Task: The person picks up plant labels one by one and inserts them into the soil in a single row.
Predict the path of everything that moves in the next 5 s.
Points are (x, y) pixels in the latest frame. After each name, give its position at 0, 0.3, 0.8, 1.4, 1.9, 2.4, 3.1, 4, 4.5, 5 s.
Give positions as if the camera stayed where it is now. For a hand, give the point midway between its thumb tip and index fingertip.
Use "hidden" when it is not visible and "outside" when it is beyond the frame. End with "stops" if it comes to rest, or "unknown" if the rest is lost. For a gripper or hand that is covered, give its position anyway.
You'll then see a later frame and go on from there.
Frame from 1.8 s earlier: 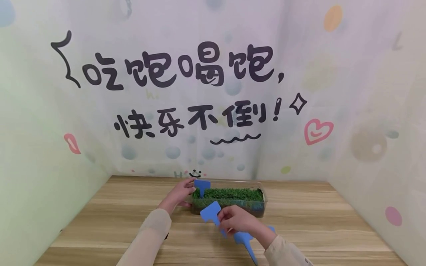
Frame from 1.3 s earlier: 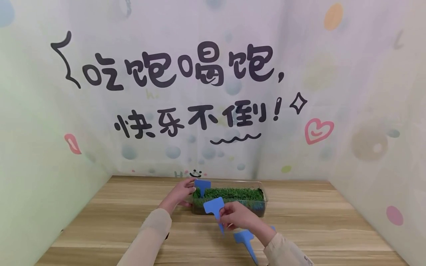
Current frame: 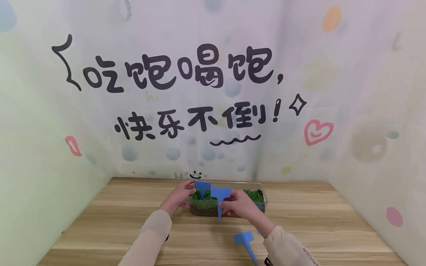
blue T-shaped plastic plant label: (220, 197) (223, 189) (222, 183) (220, 182) (219, 183) (219, 184) (219, 187) stops
right hand: (219, 203) (221, 195) (221, 188) (219, 185) (218, 186) (219, 187) (220, 190) (222, 193) (221, 192) (230, 187)

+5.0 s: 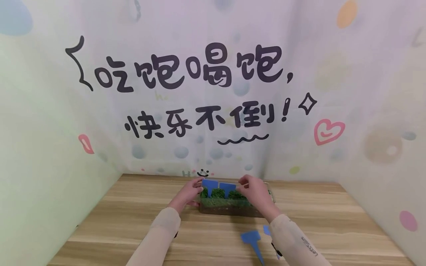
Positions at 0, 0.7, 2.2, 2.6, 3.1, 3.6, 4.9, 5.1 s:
right hand: (237, 186) (249, 204) (254, 230) (254, 234) (255, 242) (255, 249) (252, 246) (252, 245)

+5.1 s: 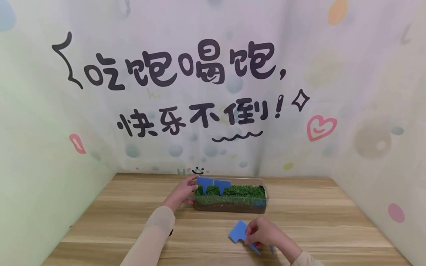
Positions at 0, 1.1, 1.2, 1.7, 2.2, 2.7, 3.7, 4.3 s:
blue T-shaped plastic plant label: (241, 233) (241, 230) (241, 229) (240, 227) (241, 224) (240, 222) (239, 217) (238, 213)
right hand: (246, 241) (245, 237) (245, 237) (243, 235) (243, 231) (243, 229) (241, 224) (241, 220)

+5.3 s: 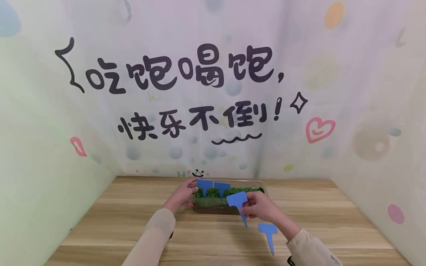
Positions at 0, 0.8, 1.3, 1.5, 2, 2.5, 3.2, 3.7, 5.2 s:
blue T-shaped plastic plant label: (238, 202) (238, 193) (238, 185) (238, 184) (239, 176) (241, 173) (239, 178) (238, 182) (239, 189)
right hand: (241, 210) (239, 200) (237, 190) (238, 188) (239, 181) (241, 177) (239, 181) (239, 184) (242, 192)

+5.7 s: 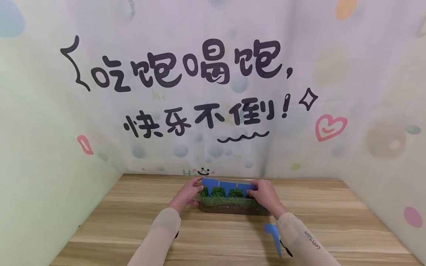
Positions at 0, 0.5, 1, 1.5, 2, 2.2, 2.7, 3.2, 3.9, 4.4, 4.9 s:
right hand: (247, 192) (248, 190) (250, 189) (253, 186) (259, 186) (260, 186) (265, 187) (269, 190) (272, 195) (274, 206) (278, 225)

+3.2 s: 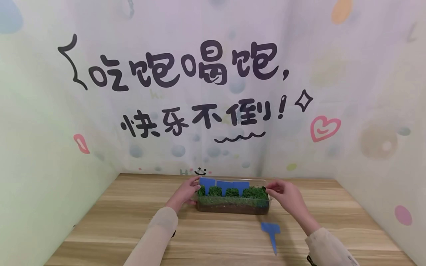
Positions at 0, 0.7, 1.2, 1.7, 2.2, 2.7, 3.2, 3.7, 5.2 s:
blue T-shaped plastic plant label: (271, 231) (271, 231) (271, 231) (271, 231) (269, 230) (268, 230) (271, 222) (273, 205) (262, 181)
right hand: (265, 189) (268, 194) (270, 205) (274, 224) (274, 233) (276, 235) (273, 229) (272, 210) (263, 181)

